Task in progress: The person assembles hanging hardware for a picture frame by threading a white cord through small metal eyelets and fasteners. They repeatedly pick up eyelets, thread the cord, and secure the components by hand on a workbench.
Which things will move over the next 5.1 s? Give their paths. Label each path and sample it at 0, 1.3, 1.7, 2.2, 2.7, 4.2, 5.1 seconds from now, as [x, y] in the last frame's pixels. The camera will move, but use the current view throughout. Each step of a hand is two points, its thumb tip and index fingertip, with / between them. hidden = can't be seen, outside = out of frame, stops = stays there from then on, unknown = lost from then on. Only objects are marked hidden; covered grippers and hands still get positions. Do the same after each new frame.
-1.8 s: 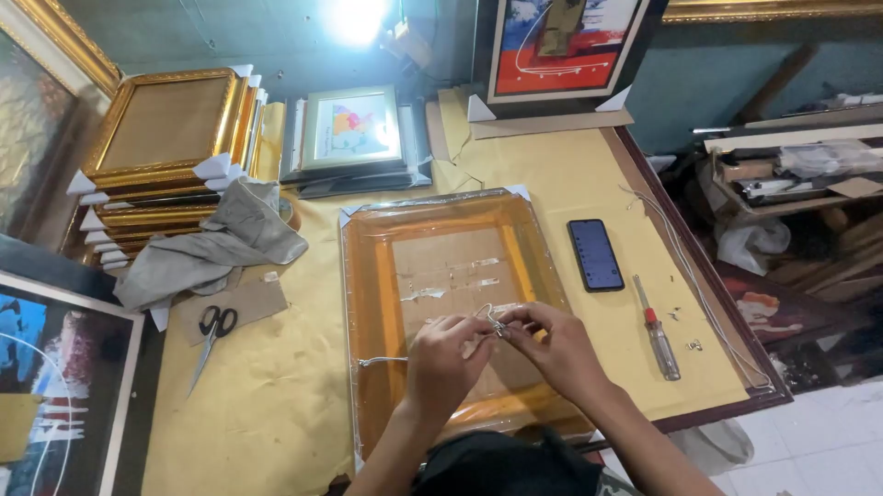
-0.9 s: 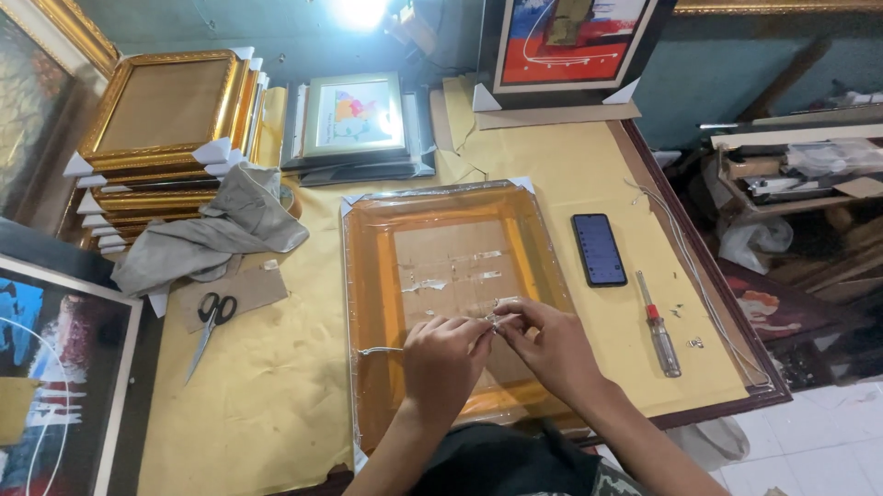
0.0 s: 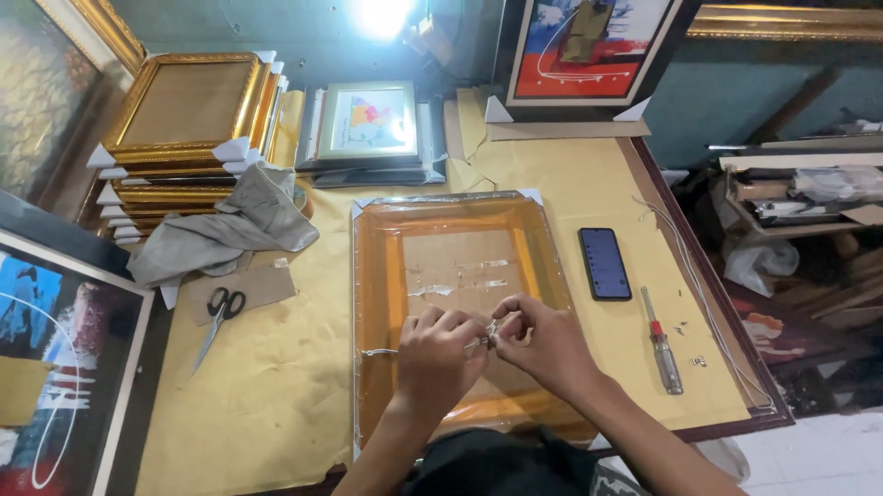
white cord: [397, 351] [463, 359] [476, 364] [461, 350] [465, 258] [456, 295] [456, 295]
small metal ring hanger: [491, 333] [484, 324] [491, 324] [529, 307] hidden [526, 356] [526, 356]
left hand: [479, 341]/[484, 331] [483, 331]/[476, 328] [494, 336]/[493, 342] [426, 297]/[434, 304] [441, 261]/[448, 269] [472, 355]/[478, 346] [645, 361]/[650, 349]
right hand: [498, 342]/[498, 324] [495, 332]/[495, 311] [498, 320]/[495, 308] [536, 308]/[549, 296] [462, 376]/[470, 306] [488, 347]/[481, 343] [727, 356]/[717, 347]

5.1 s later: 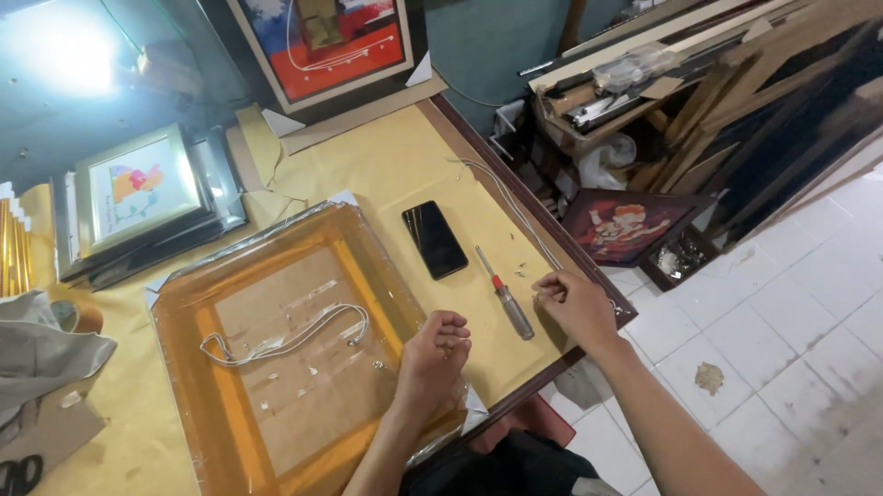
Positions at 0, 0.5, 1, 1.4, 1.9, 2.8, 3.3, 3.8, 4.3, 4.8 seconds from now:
white cord: [286, 346] [286, 346] [286, 346] [264, 358] [234, 370] [264, 364] [310, 333] [327, 316] [241, 298] [424, 277]
small metal ring hanger: [352, 342] [352, 342] [352, 342] [329, 359] [297, 377] hidden hidden hidden hidden hidden
left hand: [462, 342]/[464, 328] [408, 368]/[406, 363] [320, 406]/[322, 401] [279, 407]/[277, 391] [267, 397]/[266, 384] [239, 382]/[245, 377] [198, 405]/[204, 401] [229, 402]/[200, 362] [196, 321]/[208, 347] [393, 281]/[392, 299]
right hand: [544, 296]/[536, 290] [524, 274]/[519, 273] [355, 349]/[347, 336] [316, 380]/[314, 370] [279, 400]/[275, 387] [302, 362]/[308, 347] [393, 279]/[395, 263] [320, 302]/[309, 300] [390, 206]/[394, 191] [474, 278]/[466, 301]

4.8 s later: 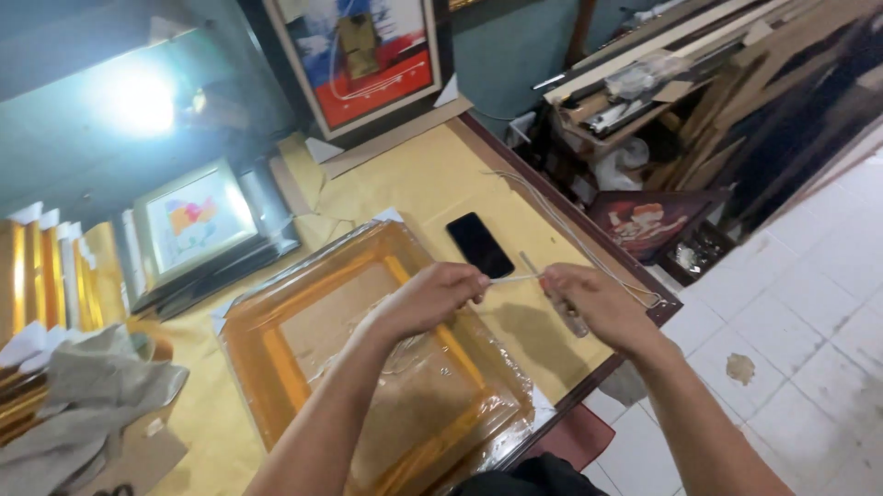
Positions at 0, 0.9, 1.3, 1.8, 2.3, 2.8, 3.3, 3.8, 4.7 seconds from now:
white cord: [497, 281] [577, 216] [581, 217] hidden hidden hidden hidden hidden hidden
small metal ring hanger: [446, 369] [446, 369] [446, 369] [446, 369] [409, 372] [374, 375] [385, 376] stops
small metal ring hanger: hidden hidden hidden [319, 406] [299, 416] hidden hidden hidden hidden
left hand: [483, 284]/[481, 301] [512, 145]/[503, 156] [543, 179]/[538, 168] [374, 371]/[376, 375] [307, 430]/[298, 407] [351, 396]/[355, 387] [376, 397]/[363, 379] [372, 394]/[357, 385] [374, 398]/[363, 388]
right hand: [550, 277]/[543, 300] [641, 282]/[646, 282] [646, 270]/[647, 264] [485, 321]/[480, 322] [400, 386]/[395, 383] [362, 391]/[357, 380] [374, 391]/[373, 383] [370, 385]/[373, 389] [369, 395]/[367, 391]

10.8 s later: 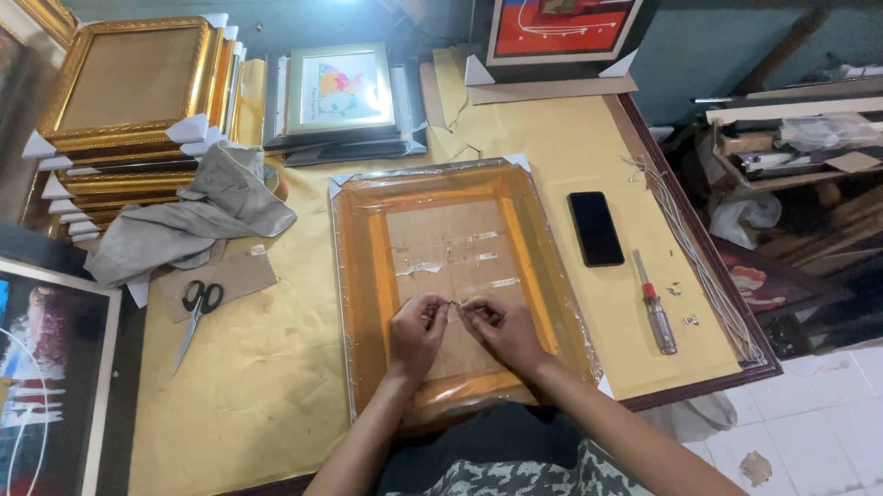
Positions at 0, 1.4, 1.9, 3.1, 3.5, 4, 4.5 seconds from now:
small metal ring hanger: [457, 304] [461, 311] [460, 307] [463, 308] [481, 292] stops
left hand: [445, 307]/[445, 305] [456, 314]/[454, 312] [455, 310]/[455, 310] [455, 312]/[456, 313] [468, 325]/[461, 311] [467, 328]/[462, 306] [462, 321]/[457, 312]

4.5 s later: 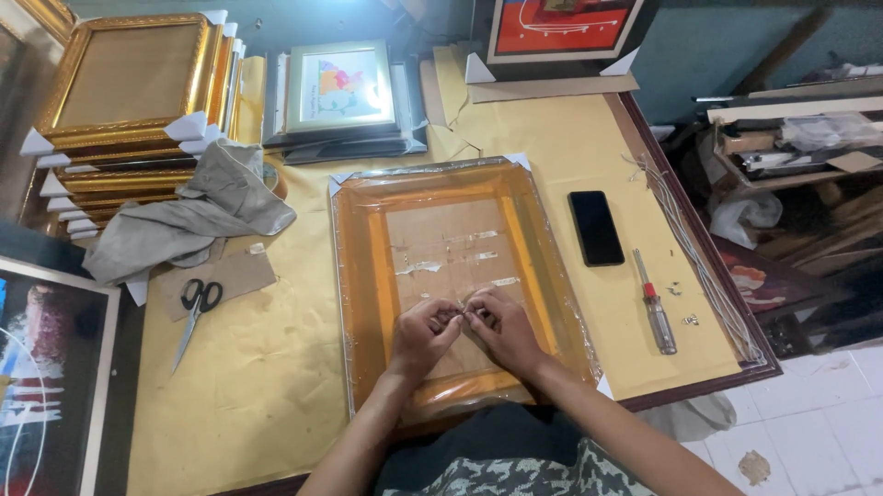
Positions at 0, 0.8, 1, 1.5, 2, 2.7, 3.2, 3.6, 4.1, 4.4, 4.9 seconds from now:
small metal ring hanger: hidden [459, 310] [460, 311] [460, 309] [463, 310] [531, 337] [531, 337] [531, 337] [531, 337] [531, 337] hidden
left hand: [461, 321]/[457, 311] [456, 312]/[453, 308] [458, 312]/[456, 309] [457, 313]/[455, 309] [462, 308]/[458, 305] [469, 316]/[464, 300] [475, 308]/[470, 302] [475, 307]/[470, 299] [475, 309]/[471, 303] [462, 314]/[464, 303] [463, 316]/[465, 313]
right hand: [463, 315]/[466, 314] [462, 314]/[458, 308] [462, 314]/[459, 309] [461, 317]/[460, 314] [465, 308]/[465, 311] [616, 298]/[615, 295] [730, 316]/[722, 315] [736, 313]/[721, 311] [702, 309]/[693, 301] [576, 318]/[567, 313] [484, 300]/[486, 294]

